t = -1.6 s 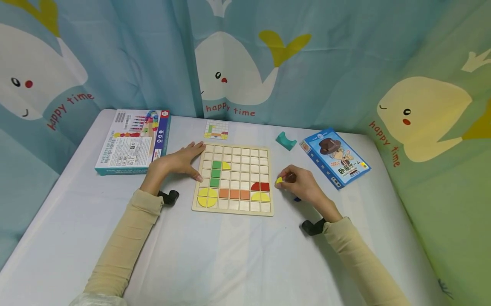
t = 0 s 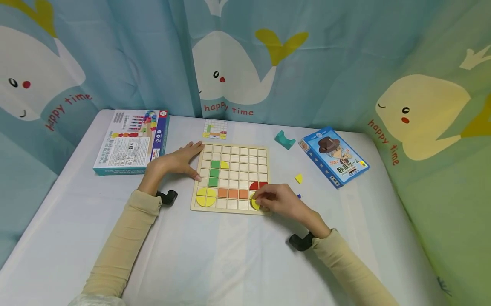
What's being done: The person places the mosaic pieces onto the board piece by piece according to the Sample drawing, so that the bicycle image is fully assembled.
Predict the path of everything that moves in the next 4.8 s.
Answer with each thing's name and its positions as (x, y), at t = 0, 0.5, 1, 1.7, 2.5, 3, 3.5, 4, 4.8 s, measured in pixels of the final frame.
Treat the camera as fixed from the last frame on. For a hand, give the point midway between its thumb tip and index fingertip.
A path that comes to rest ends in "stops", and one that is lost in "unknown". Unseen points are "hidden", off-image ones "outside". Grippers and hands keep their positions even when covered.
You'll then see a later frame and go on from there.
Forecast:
yellow quarter-circle mosaic piece: (299, 178) (299, 178) (299, 178) (299, 178) (299, 178) (299, 178) (299, 177) (300, 179) (287, 192)
right hand: (265, 201) (261, 204) (262, 202) (266, 201) (274, 196) (297, 185) (310, 179) (311, 180) (298, 188)

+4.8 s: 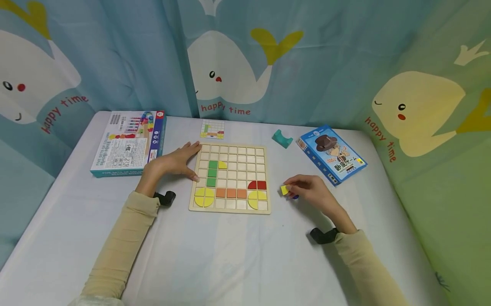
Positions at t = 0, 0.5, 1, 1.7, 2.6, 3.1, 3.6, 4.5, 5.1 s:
yellow quarter-circle mosaic piece: (285, 190) (269, 202) (263, 205) stops
blue semicircle mosaic piece: (295, 197) hidden hidden hidden (295, 196) (296, 197) (294, 198) (291, 201) (283, 199)
right hand: (296, 187) (282, 198) (277, 202) (280, 199) (304, 195) (304, 198) (301, 199) (300, 202) (292, 200)

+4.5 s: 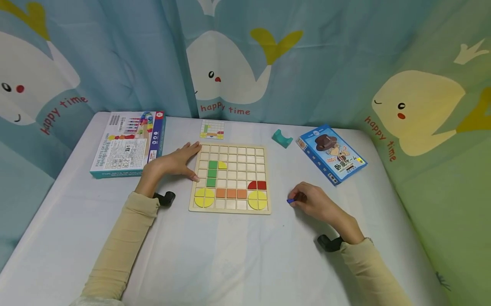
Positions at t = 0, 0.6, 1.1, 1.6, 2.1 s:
blue semicircle mosaic piece: (291, 201) (283, 199) (264, 197) (244, 200) hidden
right hand: (300, 202) (292, 200) (273, 199) (254, 200) unknown

